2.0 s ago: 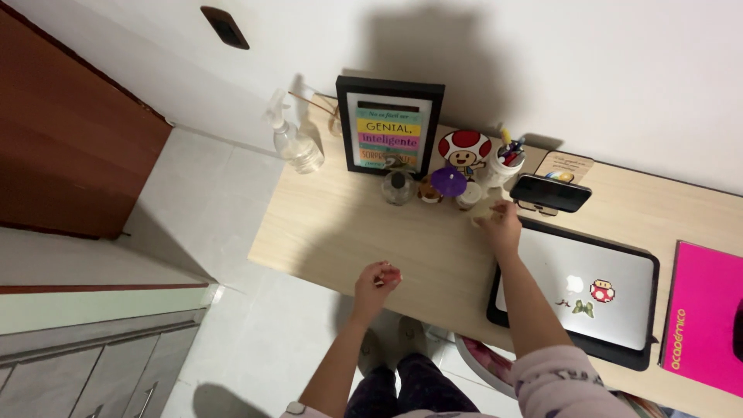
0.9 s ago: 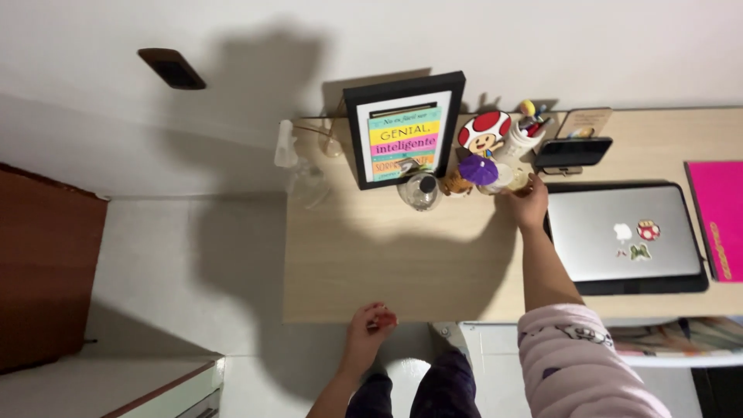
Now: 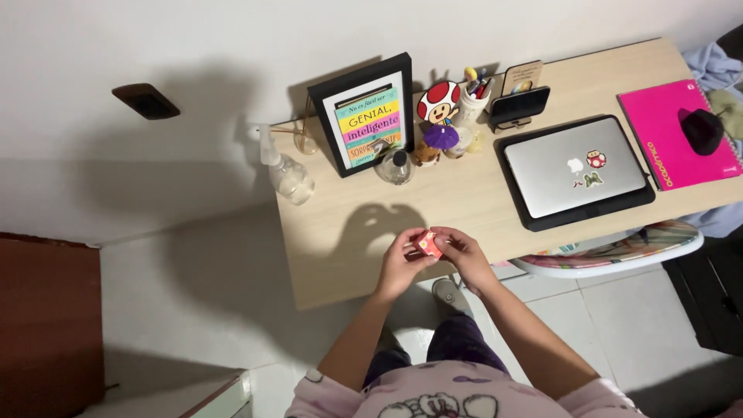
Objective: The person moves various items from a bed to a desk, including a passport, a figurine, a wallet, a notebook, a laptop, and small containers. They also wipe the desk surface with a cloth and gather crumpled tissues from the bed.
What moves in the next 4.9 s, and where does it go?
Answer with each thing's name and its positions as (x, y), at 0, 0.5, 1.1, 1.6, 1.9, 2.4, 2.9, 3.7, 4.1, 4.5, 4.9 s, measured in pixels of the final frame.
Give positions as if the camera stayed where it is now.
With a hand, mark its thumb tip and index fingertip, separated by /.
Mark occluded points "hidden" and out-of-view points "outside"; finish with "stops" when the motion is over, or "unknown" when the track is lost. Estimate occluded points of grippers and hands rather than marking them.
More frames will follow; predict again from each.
small red box ornament: (428, 245) (419, 245) (421, 247) (430, 248) (432, 249) (466, 186) (450, 157) (445, 165) stops
left hand: (438, 261)/(421, 230) (425, 259)/(404, 228) (411, 242)/(408, 227) (422, 252)/(421, 236) (433, 260)/(420, 234) (400, 277)/(392, 254) (373, 287)/(363, 269) (374, 293)/(364, 277) (381, 297)/(374, 281) (407, 294)/(406, 282) (483, 324)/(487, 313)
right hand: (433, 239)/(431, 227) (425, 259)/(425, 242) (425, 263)/(428, 241) (440, 263)/(443, 241) (450, 247)/(435, 246) (462, 190)/(471, 178) (446, 162)/(453, 148) (461, 175)/(468, 155) (450, 224)/(468, 205) (450, 262)/(460, 241) (619, 360)/(608, 349)

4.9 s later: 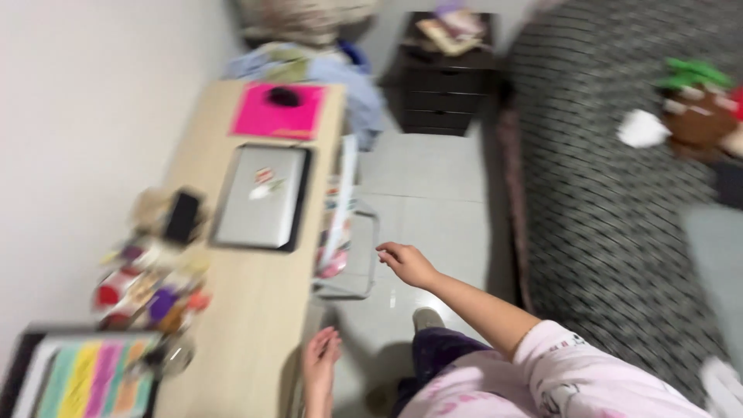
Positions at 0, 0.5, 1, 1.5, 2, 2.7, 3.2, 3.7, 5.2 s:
gray-green mat: (717, 279) (717, 279) (717, 279) (717, 279) (717, 279) outside outside outside (491, 338)
left hand: (334, 339)/(330, 328) (435, 285)/(431, 280) (518, 261)/(515, 260) (568, 263)/(565, 263) (645, 257)/(641, 260) (713, 236)/(697, 233) outside/(742, 228) outside (432, 271)/(437, 261)
right hand: (380, 254)/(377, 253) (533, 217)/(526, 215) (655, 257)/(644, 252) (724, 342)/(717, 336) outside outside outside outside (514, 399)/(523, 395)

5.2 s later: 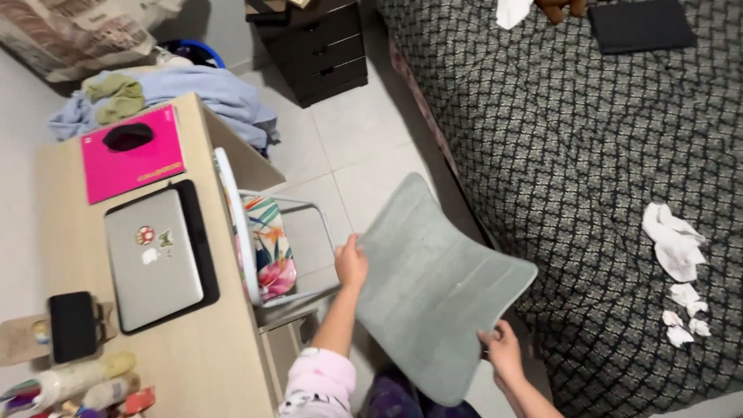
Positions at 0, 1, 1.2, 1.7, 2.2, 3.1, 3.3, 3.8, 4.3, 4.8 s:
gray-green mat: (435, 288) (407, 235) (388, 224) stops
white cloth: (673, 240) (673, 240) (673, 240) (673, 240) (673, 240) (673, 240) (648, 227) (640, 244) (620, 252) (615, 244)
bunch of white paper scraps: (685, 313) (685, 313) (685, 313) (685, 313) (685, 313) (685, 313) (685, 313) (685, 313) (650, 318) (646, 310)
left hand: (358, 248)/(359, 236) (365, 197)/(364, 191) (370, 200)/(366, 186) (396, 276)/(396, 275) (413, 304)/(414, 309) (554, 293)/(552, 291) (570, 287)/(571, 287) (646, 235)/(626, 225) (631, 246)/(620, 236) (632, 236)/(618, 228)
right hand: (478, 333)/(485, 325) (426, 273)/(433, 270) (419, 270)/(425, 271) (438, 298)/(435, 300) (516, 314)/(509, 315) (691, 265)/(717, 256) (654, 251)/(665, 239) (653, 270)/(658, 251) (678, 300)/(673, 287) (674, 296)/(684, 297)

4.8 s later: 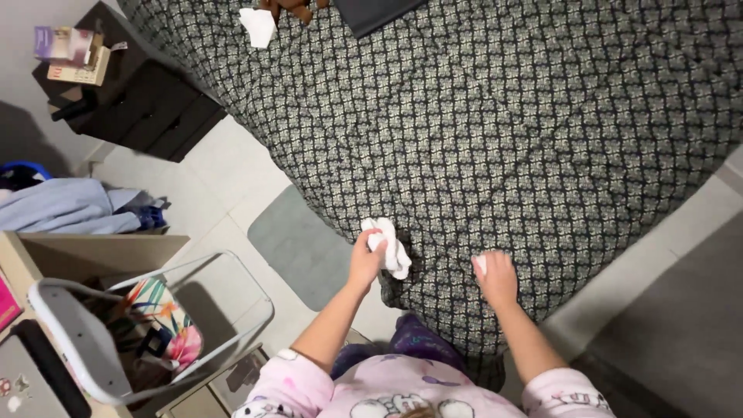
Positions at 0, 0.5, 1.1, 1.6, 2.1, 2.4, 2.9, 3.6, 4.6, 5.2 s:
white cloth: (387, 245) (356, 249) (312, 215) (327, 137) (339, 131) stops
bunch of white paper scraps: (482, 265) (477, 247) (489, 248) stops
tablet in black case: (374, 13) (374, 13) (374, 13) (374, 13) outside outside (286, 5) (108, 203) (21, 268) outside
left hand: (385, 239)/(380, 231) (348, 243)/(343, 236) (292, 209)/(287, 201) (282, 130)/(283, 130) (284, 113)/(286, 112) (272, 119)/(274, 118) (212, 87)/(234, 91) (76, 234)/(74, 217) outside outside
right hand: (470, 260)/(483, 254) (454, 248)/(476, 223) (323, 211)/(330, 181) (310, 132)/(319, 115) (376, 6)/(381, 25) (370, 5)/(381, 10) (280, 33)/(290, 21) (97, 167)/(61, 150) (2, 239)/(30, 237) outside

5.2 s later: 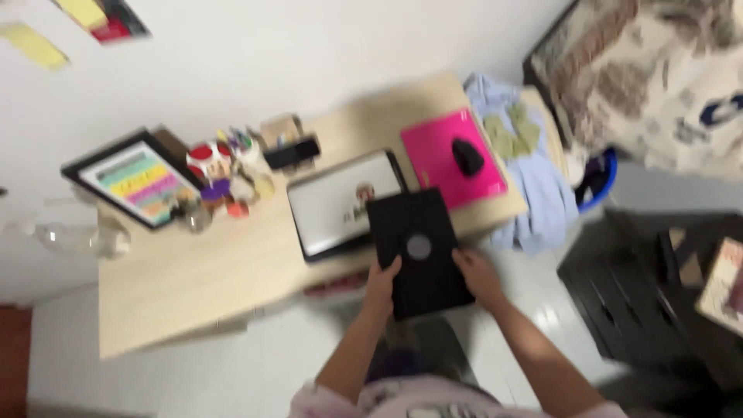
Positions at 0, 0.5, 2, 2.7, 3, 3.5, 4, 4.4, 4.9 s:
tablet in black case: (419, 252) (409, 204) (452, 157) (452, 161) (452, 161) hidden hidden hidden hidden
black computer mouse: (467, 157) (467, 163) (454, 148) (456, 150) (463, 166) hidden hidden hidden hidden
left hand: (402, 250)/(393, 244) (397, 206)/(383, 200) (439, 170)/(421, 163) (429, 218)/(420, 216) (421, 276)/(420, 274) outside outside outside outside
right hand: (452, 250)/(453, 258) (464, 177)/(475, 171) (454, 147)/(458, 128) (445, 163)/(448, 142) (423, 236)/(416, 239) outside outside outside outside

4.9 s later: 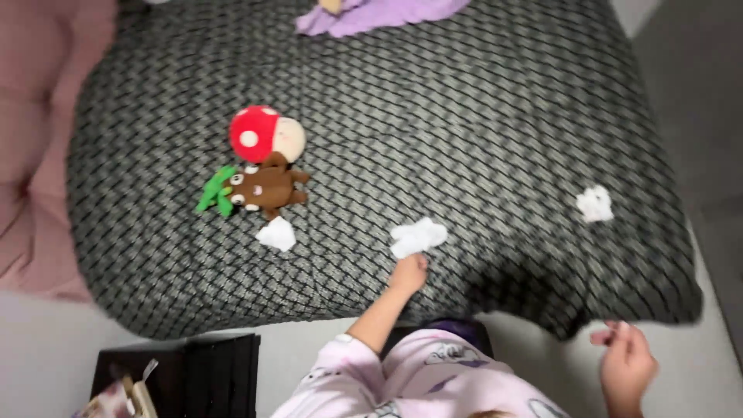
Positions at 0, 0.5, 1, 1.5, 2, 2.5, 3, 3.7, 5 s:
bunch of white paper scraps: (594, 204) (594, 204) (594, 204) (594, 204) (594, 204) (594, 204) (578, 207) (610, 205) outside
white tissue: (276, 235) (276, 235) (276, 235) (287, 227) (459, 211) (573, 229) (576, 206) (619, 197) outside
left hand: (419, 273)/(426, 268) (413, 278)/(419, 274) (301, 258)/(288, 263) (291, 224)/(282, 226) (458, 209)/(451, 208) (573, 220)/(569, 217) (535, 236)/(531, 232) (603, 202)/(605, 212) outside
right hand: (626, 324)/(610, 322) (575, 242)/(564, 248) (513, 203)/(508, 216) (503, 205)/(501, 207) (481, 211)/(492, 174) (580, 229)/(578, 207) (575, 212)/(575, 192) (624, 192)/(617, 190) outside

